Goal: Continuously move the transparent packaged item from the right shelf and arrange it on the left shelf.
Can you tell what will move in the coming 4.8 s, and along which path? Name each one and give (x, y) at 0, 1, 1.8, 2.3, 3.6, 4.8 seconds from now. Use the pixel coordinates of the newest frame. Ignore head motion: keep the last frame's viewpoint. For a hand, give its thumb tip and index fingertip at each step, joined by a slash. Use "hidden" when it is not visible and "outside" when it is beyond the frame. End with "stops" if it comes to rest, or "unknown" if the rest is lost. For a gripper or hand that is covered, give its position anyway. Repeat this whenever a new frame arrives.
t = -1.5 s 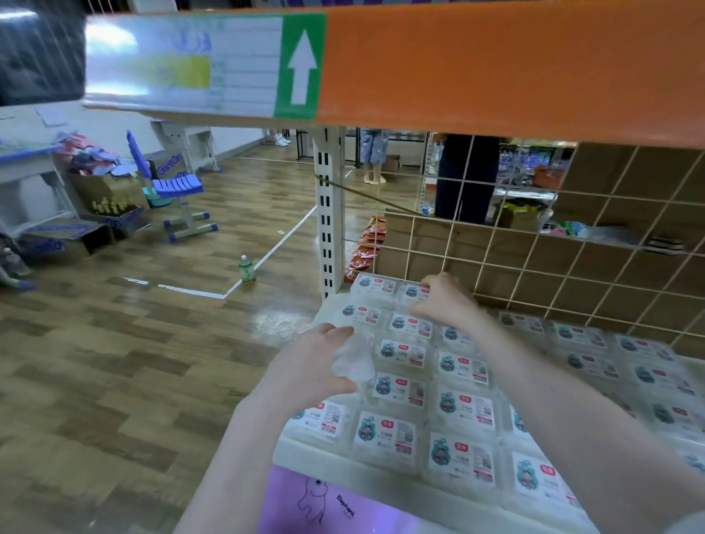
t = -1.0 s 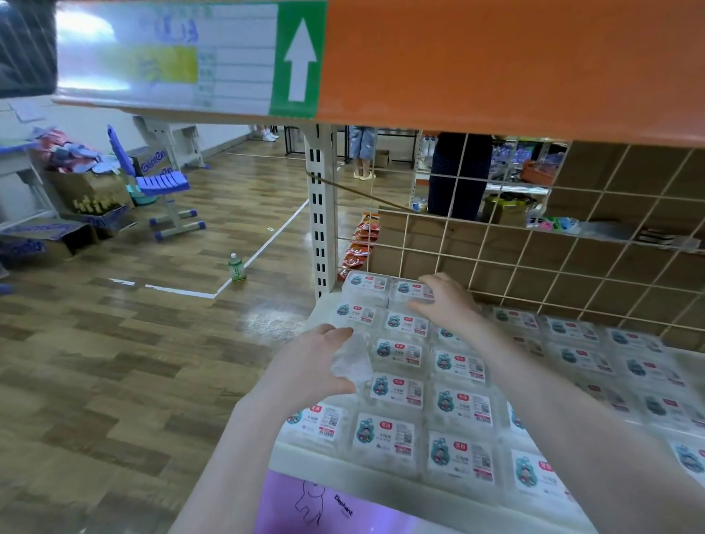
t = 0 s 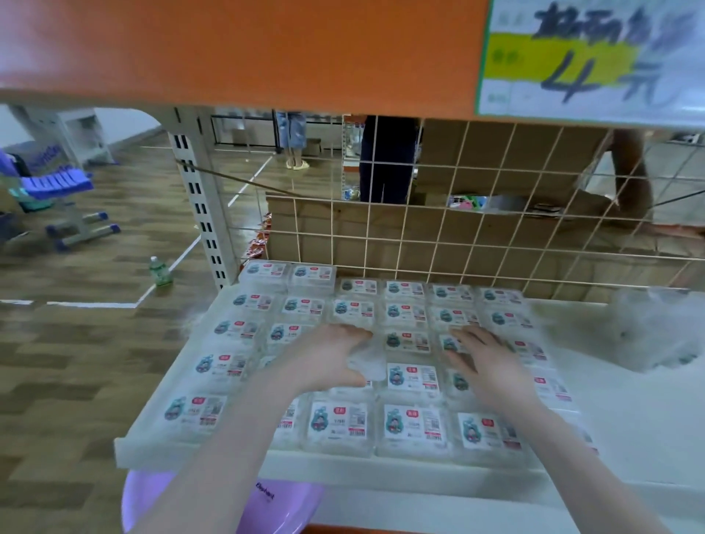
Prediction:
clear plastic box with label: (366, 358) (350, 342) (369, 278) (362, 280) (354, 279) (354, 279)
left hand: (368, 375)/(372, 328) (361, 360)/(357, 312) (372, 294)/(375, 262) (368, 296)/(368, 264) (380, 349)/(369, 315) outside
right hand: (446, 348)/(451, 327) (448, 348)/(450, 325) (446, 346)/(448, 326) (446, 346)/(448, 327) (468, 360)/(472, 342) outside

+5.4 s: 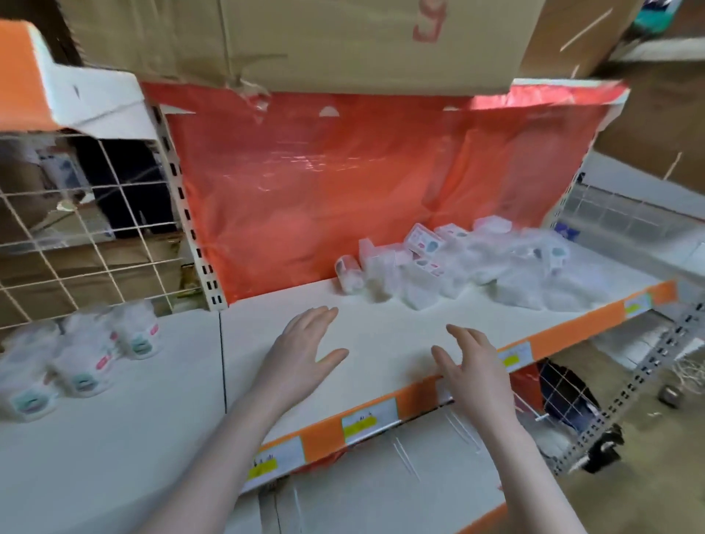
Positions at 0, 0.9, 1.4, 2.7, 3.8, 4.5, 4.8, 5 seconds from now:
clear plastic box with label: (427, 271) (427, 271) (420, 270) (445, 279) (426, 280) (93, 533) outside outside
clear plastic box with label: (386, 273) (386, 273) (386, 273) (401, 272) (366, 295) outside outside outside
left hand: (346, 344)/(336, 301) (378, 264)/(366, 242) (380, 251)/(365, 250) (403, 273)/(401, 276) (378, 303)/(352, 273) outside outside outside
right hand: (436, 348)/(448, 325) (426, 268)/(435, 269) (415, 279)/(421, 268) (439, 290)/(453, 280) (426, 294)/(426, 274) outside/(126, 500) outside outside

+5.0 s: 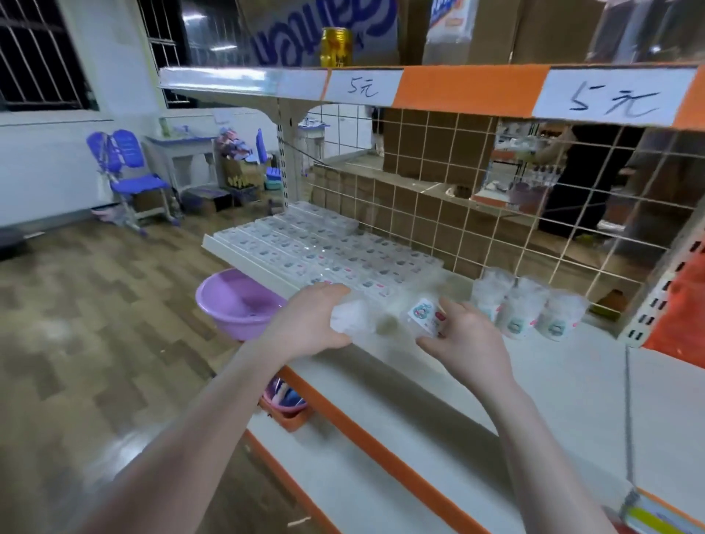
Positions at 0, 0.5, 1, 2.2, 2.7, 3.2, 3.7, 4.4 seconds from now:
clear plastic box with label: (426, 316) (396, 259) (373, 240) (364, 230) stops
clear plastic box with label: (351, 317) (340, 264) (327, 251) (323, 250) (323, 250) (327, 253) (328, 247) (336, 245)
left hand: (353, 332)/(350, 280) (334, 274)/(339, 243) (318, 258)/(328, 238) (318, 257)/(330, 239) (316, 259)/(329, 239) (320, 257)/(335, 245) (325, 245)/(337, 243) (338, 242)/(345, 236)
right hand: (422, 337)/(441, 326) (389, 275)/(402, 262) (368, 249)/(383, 236) (359, 238)/(368, 224) (358, 235)/(368, 225) (374, 247)/(388, 234) (373, 262)/(387, 250) (373, 263)/(386, 251)

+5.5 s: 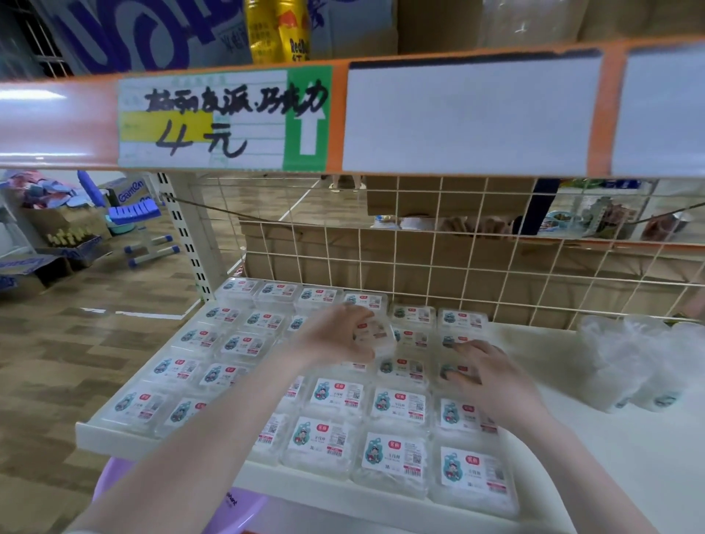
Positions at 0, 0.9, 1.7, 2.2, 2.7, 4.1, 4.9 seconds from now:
clear plastic box with label: (373, 335) (418, 311) (416, 307) stops
left hand: (370, 353)/(375, 323) (421, 323)/(426, 292) (421, 320)/(425, 292) (437, 364)/(429, 331) (608, 473)/(595, 412) outside outside
right hand: (444, 363)/(447, 339) (471, 379)/(475, 363) (512, 392)/(512, 376) (579, 449)/(581, 431) outside outside outside

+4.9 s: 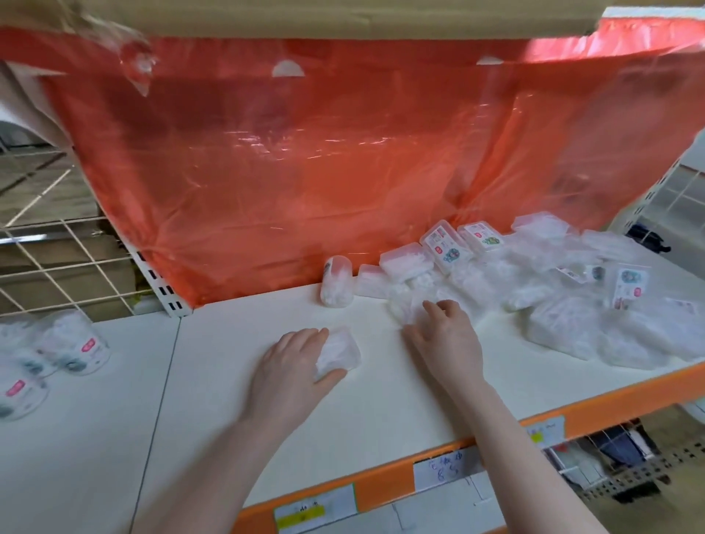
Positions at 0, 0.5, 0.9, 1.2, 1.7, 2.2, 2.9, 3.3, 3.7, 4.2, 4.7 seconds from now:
clear plastic box with label: (412, 307) (421, 347) (424, 363) (406, 391) (233, 494) outside outside outside outside outside outside
clear plastic box with label: (336, 351) (327, 359) (329, 378) (283, 425) outside outside outside outside outside outside outside
left hand: (341, 369)/(325, 330) (334, 375)/(318, 327) (335, 399)/(317, 353) (292, 449)/(266, 395) outside unknown
right hand: (411, 325)/(425, 311) (423, 364)/(441, 336) (429, 378)/(446, 358) (410, 407)/(421, 364) (257, 490)/(274, 426) outside outside outside outside outside outside

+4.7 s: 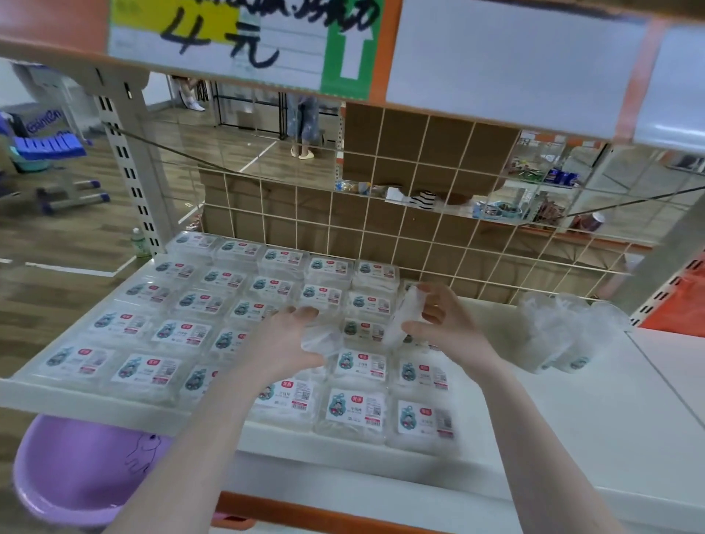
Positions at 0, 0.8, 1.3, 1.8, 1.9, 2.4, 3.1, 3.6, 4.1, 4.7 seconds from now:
clear plastic box with label: (404, 317) (413, 337) (413, 335) (417, 336) (416, 337) (420, 338) (416, 283) (417, 282) (423, 284) (423, 284)
clear plastic box with label: (322, 338) (321, 339) (318, 343) (319, 341) (318, 341) (318, 340) (314, 337) (303, 338) (203, 338) (133, 317)
left hand: (325, 354)/(320, 304) (324, 357)/(318, 308) (320, 362)/(318, 310) (322, 360)/(317, 309) (323, 360)/(317, 309) (324, 360)/(318, 308) (320, 355)/(315, 300) (310, 356)/(300, 303) (213, 359)/(202, 300) (130, 336)/(148, 280)
right hand: (401, 325)/(414, 286) (427, 376)/(434, 327) (430, 366)/(393, 310) (401, 352)/(423, 313) (404, 352)/(422, 313) (422, 359)/(405, 312) (411, 294)/(417, 269) (408, 285)/(416, 270) (311, 323)/(315, 299) (220, 309)/(234, 299)

